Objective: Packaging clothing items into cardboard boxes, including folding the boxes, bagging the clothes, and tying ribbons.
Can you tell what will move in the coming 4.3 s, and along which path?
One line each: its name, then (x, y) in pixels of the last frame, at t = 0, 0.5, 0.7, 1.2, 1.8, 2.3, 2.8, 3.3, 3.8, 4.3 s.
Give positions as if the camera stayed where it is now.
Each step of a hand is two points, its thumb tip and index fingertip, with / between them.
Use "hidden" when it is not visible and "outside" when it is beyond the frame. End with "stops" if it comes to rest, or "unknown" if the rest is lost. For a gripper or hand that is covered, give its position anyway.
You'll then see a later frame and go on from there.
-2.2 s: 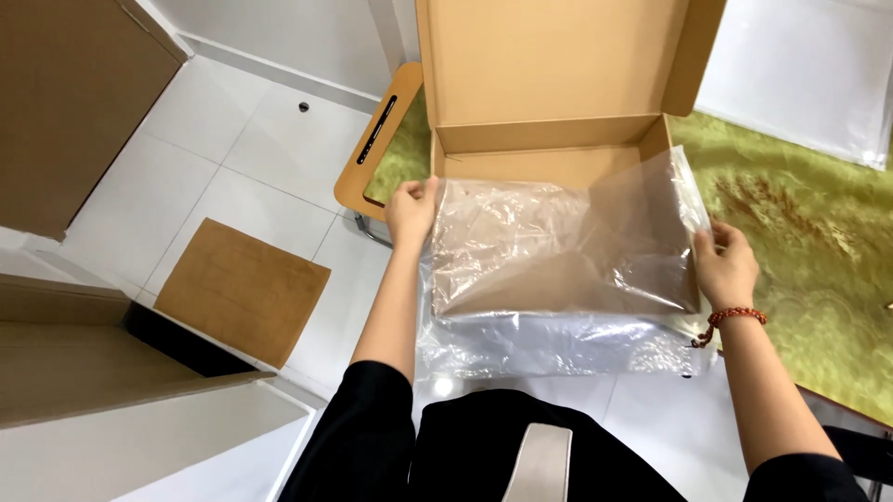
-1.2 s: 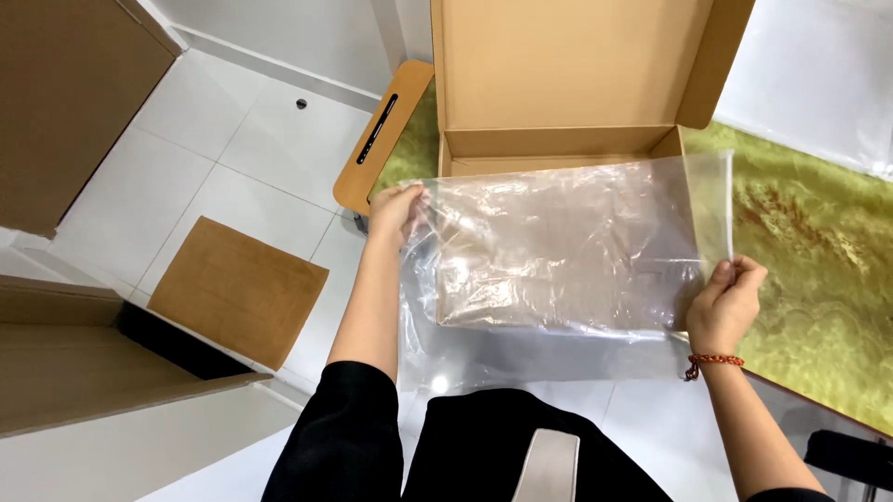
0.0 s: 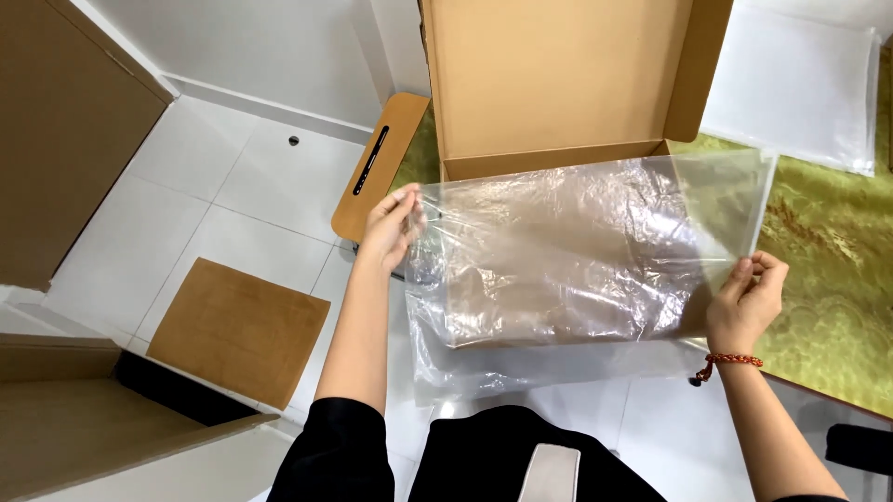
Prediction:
clear plastic zip bag: (579, 273) (568, 290) (572, 296) (563, 289) (567, 297) (574, 304) (568, 306) (550, 326) (586, 350) (632, 351)
left hand: (415, 196)/(419, 187) (431, 215)/(429, 214) (444, 220)/(435, 214) (445, 223)/(440, 219) (449, 214)/(441, 208) (453, 219)/(447, 209) (438, 209)/(434, 203) (546, 237)/(528, 194) (802, 440)/(804, 358) (690, 374)/(691, 366)
right hand: (749, 260)/(749, 259) (729, 256)/(757, 231) (604, 200)/(599, 172) (433, 191)/(432, 189) (451, 186)/(449, 180) (462, 174)/(461, 174) (484, 204)/(486, 196) (745, 315)/(728, 332) (747, 356)/(756, 390) (726, 316)/(720, 340)

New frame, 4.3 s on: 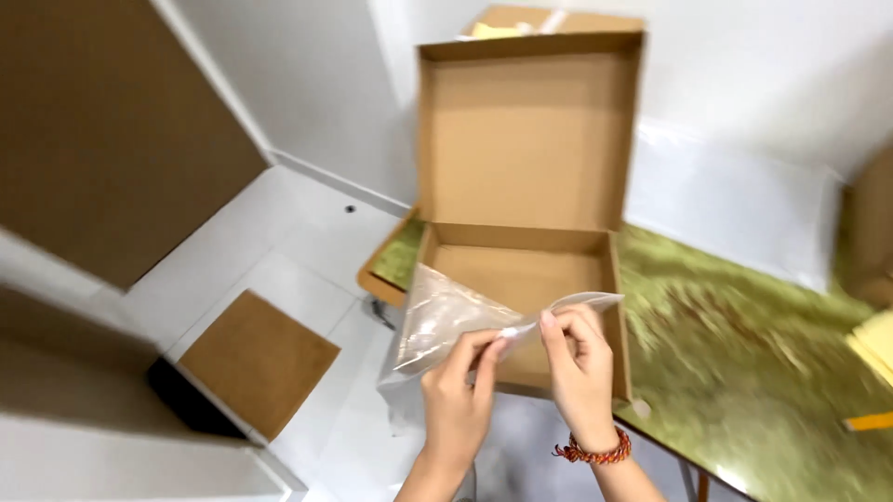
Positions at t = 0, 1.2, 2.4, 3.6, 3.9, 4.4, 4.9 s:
clear plastic zip bag: (467, 328) (340, 333) (514, 347) (892, 199) (773, 158) (716, 175) (721, 170)
left hand: (498, 346)/(502, 341) (224, 320)/(245, 320) (400, 361)/(382, 363) (667, 135)/(684, 113) (684, 90)/(686, 68) (707, 226)/(686, 201) (700, 223)/(684, 194)
right hand: (546, 318)/(545, 339) (441, 241)/(447, 248) (615, 356)/(604, 316) outside (880, 257)/outside (808, 249)/(819, 216) (738, 264)/(756, 241)

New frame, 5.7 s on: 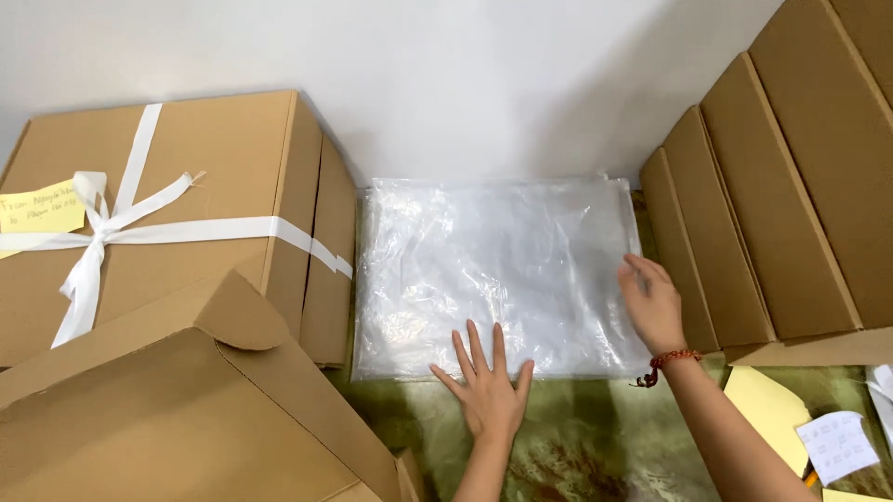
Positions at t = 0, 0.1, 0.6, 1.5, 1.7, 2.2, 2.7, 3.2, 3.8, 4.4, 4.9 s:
clear plastic zip bag: (500, 279) (501, 276) (505, 282) (502, 313) stops
plain cardboard mailer box: (181, 432) (181, 432) (181, 432) (306, 457) (315, 438) (322, 433) (338, 494) outside (345, 494) outside outside
left hand: (532, 361)/(496, 324) (532, 360)/(496, 323) (535, 362)/(496, 324) outside outside outside outside outside outside outside unknown
right hand: (621, 270)/(624, 257) (609, 285)/(617, 258) (571, 401)/(586, 358) (499, 455)/(492, 407) (404, 476)/(421, 396) (391, 416)/(417, 410) outside outside outside outside outside

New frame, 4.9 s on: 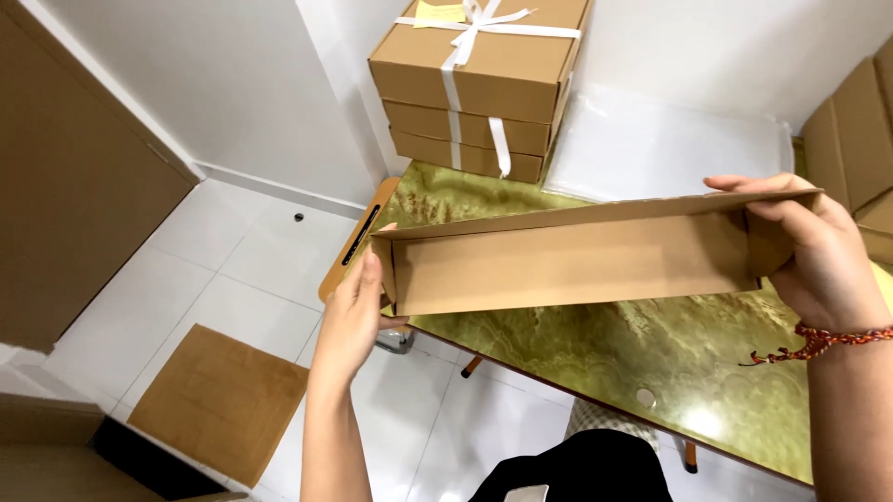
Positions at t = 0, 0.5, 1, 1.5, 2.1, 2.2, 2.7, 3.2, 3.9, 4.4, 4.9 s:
plain cardboard mailer box: (572, 258) (581, 243) (572, 229) (566, 231) (622, 286) (667, 274) outside hidden outside outside outside
left hand: (372, 250)/(397, 225) (382, 229)/(400, 209) (389, 219)/(405, 198) (414, 252)/(389, 211) (456, 311)/(430, 268) (483, 314)/(449, 262) outside outside outside outside outside
right hand: (756, 208)/(746, 206) (754, 190)/(724, 155) (755, 192)/(716, 162) (711, 217)/(740, 167) (783, 329)/(815, 282) (846, 344)/outside outside unknown

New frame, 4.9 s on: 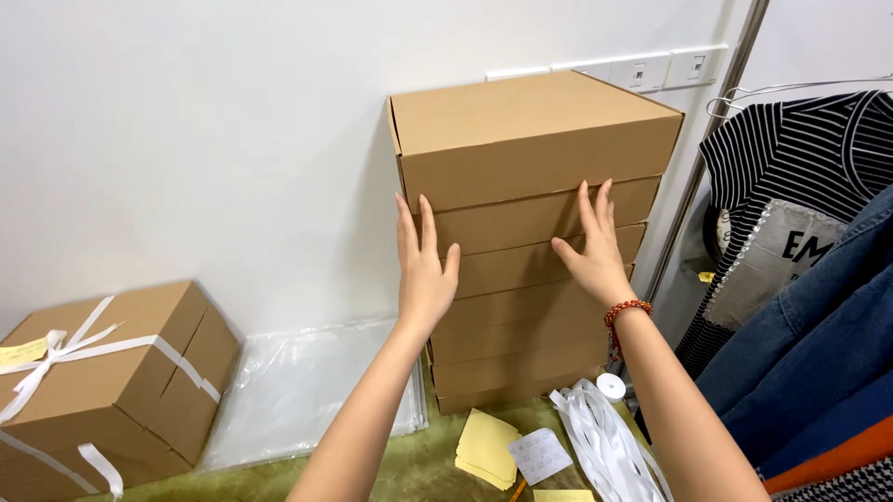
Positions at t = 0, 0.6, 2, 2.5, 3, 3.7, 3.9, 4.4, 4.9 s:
cardboard box tied with ribbon: (77, 374) (77, 374) (86, 358) (74, 363) (110, 441) outside outside outside outside
yellow handwritten sticky note: (22, 354) (22, 354) (22, 354) (23, 348) (14, 456) outside outside outside outside
white ribbon: (53, 357) (53, 357) (53, 357) (65, 349) (100, 443) outside outside outside outside
left hand: (453, 245)/(422, 196) (408, 312)/(402, 262) outside outside outside outside outside outside outside
right hand: (555, 241)/(583, 181) (500, 250)/(520, 196) (148, 381)/(166, 408) (98, 378)/(152, 397) (217, 462)/(230, 461) outside outside outside outside

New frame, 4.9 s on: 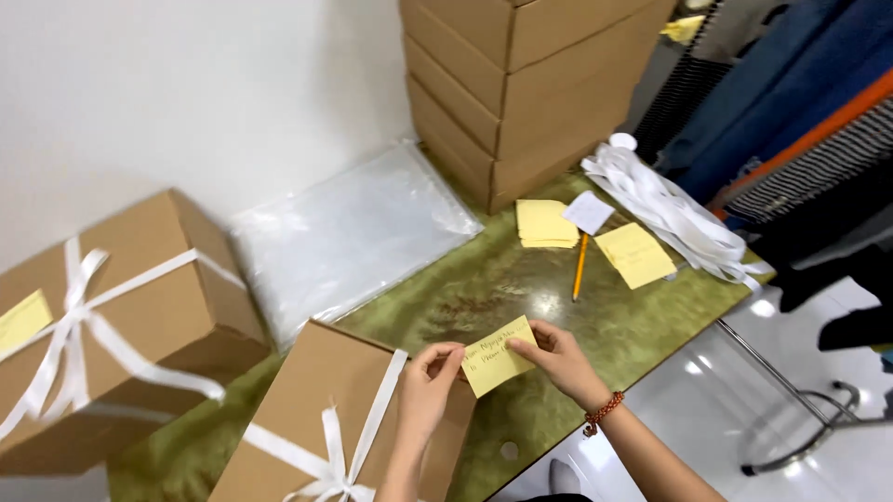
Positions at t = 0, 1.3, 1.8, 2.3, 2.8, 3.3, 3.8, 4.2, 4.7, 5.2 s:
yellow handwritten sticky note: (498, 356) (645, 285) (642, 278) stops
white ribbon: (342, 484) (342, 484) (342, 484) (342, 484) (342, 484) (342, 484) (360, 468) (365, 461) (339, 489) (358, 460)
left hand: (460, 353)/(467, 353) (626, 290)/(611, 271) (622, 290)/(621, 272) (620, 290)/(617, 272) (611, 311)/(606, 292) (361, 439)/(358, 428) outside/(335, 498) (330, 464)/(322, 472) (186, 479)/(192, 478) (318, 438)/(316, 425)
right hand: (511, 345)/(504, 333) (661, 276)/(664, 277) (652, 271)/(655, 272) (646, 261)/(658, 267) (658, 273)/(662, 263) (478, 351)/(471, 349) (367, 500)/(370, 486) (379, 484)/(381, 477) (470, 335)/(464, 332) (402, 463)/(393, 454)

